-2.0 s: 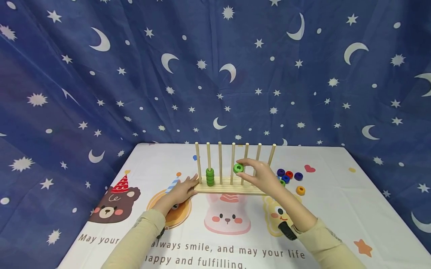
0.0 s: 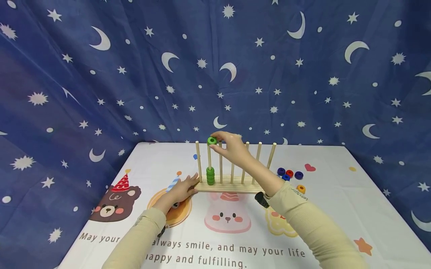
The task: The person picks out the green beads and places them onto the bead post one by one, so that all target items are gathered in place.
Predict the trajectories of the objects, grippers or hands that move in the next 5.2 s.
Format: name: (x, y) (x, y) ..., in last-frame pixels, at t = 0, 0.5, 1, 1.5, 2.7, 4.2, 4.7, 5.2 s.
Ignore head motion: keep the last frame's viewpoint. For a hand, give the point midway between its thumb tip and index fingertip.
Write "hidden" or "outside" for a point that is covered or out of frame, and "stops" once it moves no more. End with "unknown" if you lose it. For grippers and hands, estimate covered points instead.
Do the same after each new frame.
green wooden bead: (212, 140) (209, 140) (208, 139) (210, 167) stops
right hand: (209, 142) (206, 142) (206, 141) (209, 138) (222, 152) (256, 181) (267, 182) (275, 181)

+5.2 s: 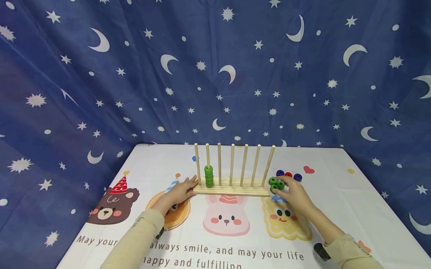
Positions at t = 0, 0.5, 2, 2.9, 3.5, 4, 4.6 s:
green wooden bead: (280, 185) (281, 185) (281, 185) (282, 182) (284, 178) (285, 170) (288, 154)
right hand: (274, 183) (280, 183) (280, 186) (281, 184) (283, 179) (284, 170) (286, 154)

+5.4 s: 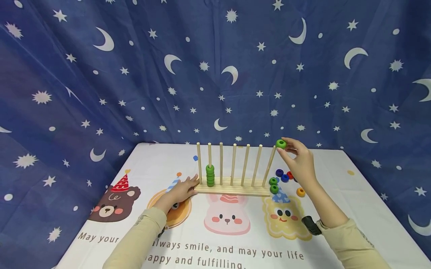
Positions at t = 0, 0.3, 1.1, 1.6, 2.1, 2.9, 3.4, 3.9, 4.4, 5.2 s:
green wooden bead: (281, 144) (277, 141) (256, 138) (243, 136) (228, 137) (214, 139) (210, 141) (210, 141) (210, 165) (210, 165)
right hand: (279, 144) (276, 141) (254, 138) (241, 136) (226, 137) (212, 140) (208, 142) (208, 142) (209, 137) (227, 143)

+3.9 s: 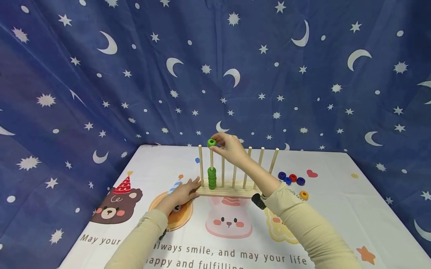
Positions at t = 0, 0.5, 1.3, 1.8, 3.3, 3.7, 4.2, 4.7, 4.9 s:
green wooden bead: (211, 143) (212, 167) stops
right hand: (209, 144) (210, 139) (228, 145) (237, 155) (269, 188) (275, 189) (276, 191) stops

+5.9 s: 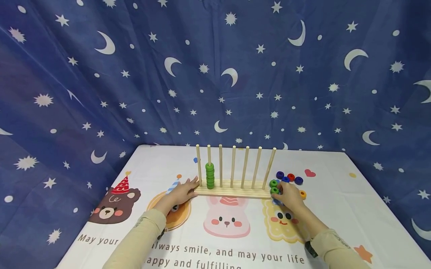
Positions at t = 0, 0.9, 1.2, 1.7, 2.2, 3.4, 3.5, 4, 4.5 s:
green wooden bead: (275, 191) (275, 192) (276, 193) (275, 192) (274, 191) (252, 176) (249, 176) (237, 167) (230, 161)
right hand: (274, 192) (276, 194) (276, 194) (275, 194) (273, 193) (251, 178) (248, 177) (237, 168) (230, 162)

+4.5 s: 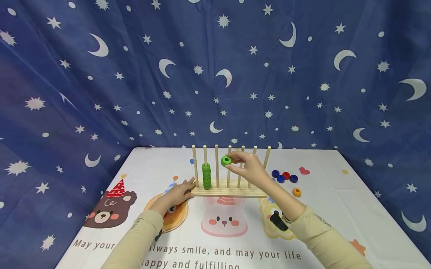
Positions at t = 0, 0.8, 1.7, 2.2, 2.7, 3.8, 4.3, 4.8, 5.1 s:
green wooden bead: (226, 161) (214, 150) (207, 143) (206, 144) (205, 162) stops
right hand: (226, 162) (214, 151) (206, 144) (204, 145) (204, 145) (215, 146) (229, 149) (255, 151) (259, 152)

